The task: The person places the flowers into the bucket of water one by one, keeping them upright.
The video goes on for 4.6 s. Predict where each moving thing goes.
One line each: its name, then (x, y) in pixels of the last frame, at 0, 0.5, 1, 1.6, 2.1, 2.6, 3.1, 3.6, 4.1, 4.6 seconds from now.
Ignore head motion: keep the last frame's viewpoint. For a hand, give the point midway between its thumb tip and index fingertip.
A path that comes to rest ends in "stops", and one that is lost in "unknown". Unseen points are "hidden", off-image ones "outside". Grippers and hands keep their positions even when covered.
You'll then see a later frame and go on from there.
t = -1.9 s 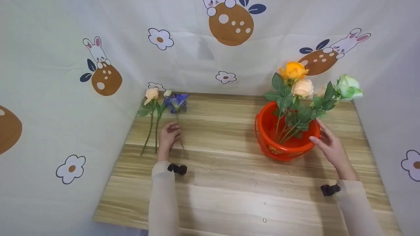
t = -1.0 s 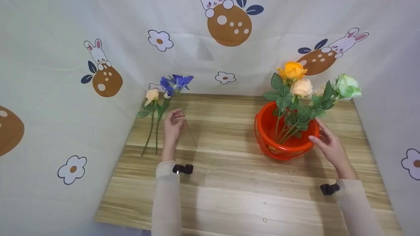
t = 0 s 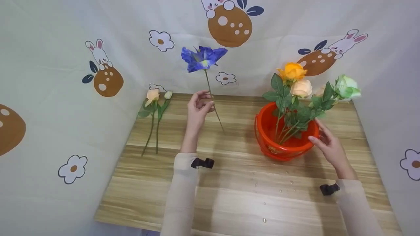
blue iris flower: (209, 84) (228, 79) (246, 80) (266, 96) (278, 100) (271, 107) stops
left hand: (209, 99) (227, 95) (246, 95) (264, 105) (271, 114) (268, 116) (257, 114) (244, 112) (231, 114) (217, 116)

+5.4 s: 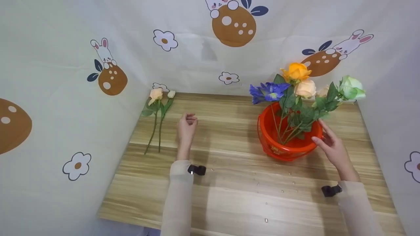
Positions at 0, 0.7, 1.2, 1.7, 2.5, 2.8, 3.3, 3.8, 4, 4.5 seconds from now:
white tulip: (161, 119) (161, 119) (161, 119) (161, 119) (165, 120) (164, 120) (164, 124) (168, 127) (168, 127) (171, 122)
left hand: (193, 119) (172, 122) (161, 125) (158, 129) (161, 131) (161, 131) (163, 132) (167, 132) (167, 132) (171, 129)

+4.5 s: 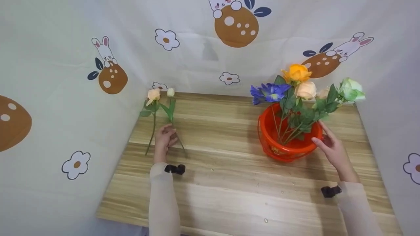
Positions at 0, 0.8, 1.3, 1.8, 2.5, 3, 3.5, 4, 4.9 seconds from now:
white tulip: (172, 122) (179, 114) (186, 109) (196, 103) (221, 92) (238, 83) (258, 83) (283, 98) (317, 123)
left hand: (171, 129) (179, 121) (185, 117) (196, 113) (221, 105) (239, 98) (258, 100) (279, 113) (291, 134)

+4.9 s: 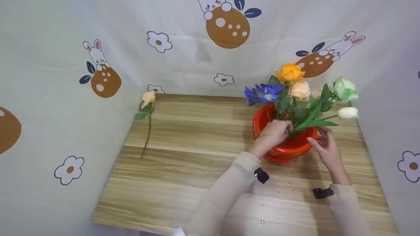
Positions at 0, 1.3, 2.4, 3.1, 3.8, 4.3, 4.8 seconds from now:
left hand: (286, 134) (289, 121) (240, 108) (183, 106) (155, 113) (147, 119) (145, 127)

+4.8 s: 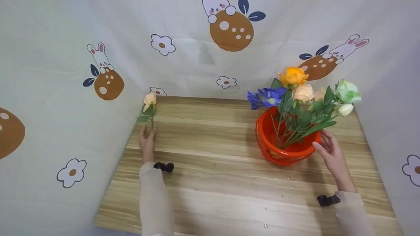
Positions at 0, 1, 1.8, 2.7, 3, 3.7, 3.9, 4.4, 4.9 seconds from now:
peach rose: (152, 123) (156, 130) (159, 132) (158, 115) (162, 112) (177, 102) (184, 98) (204, 86) (236, 80)
left hand: (147, 130) (157, 137) (157, 136) (164, 127) (167, 122) (183, 109) (190, 105) (212, 97) (242, 96)

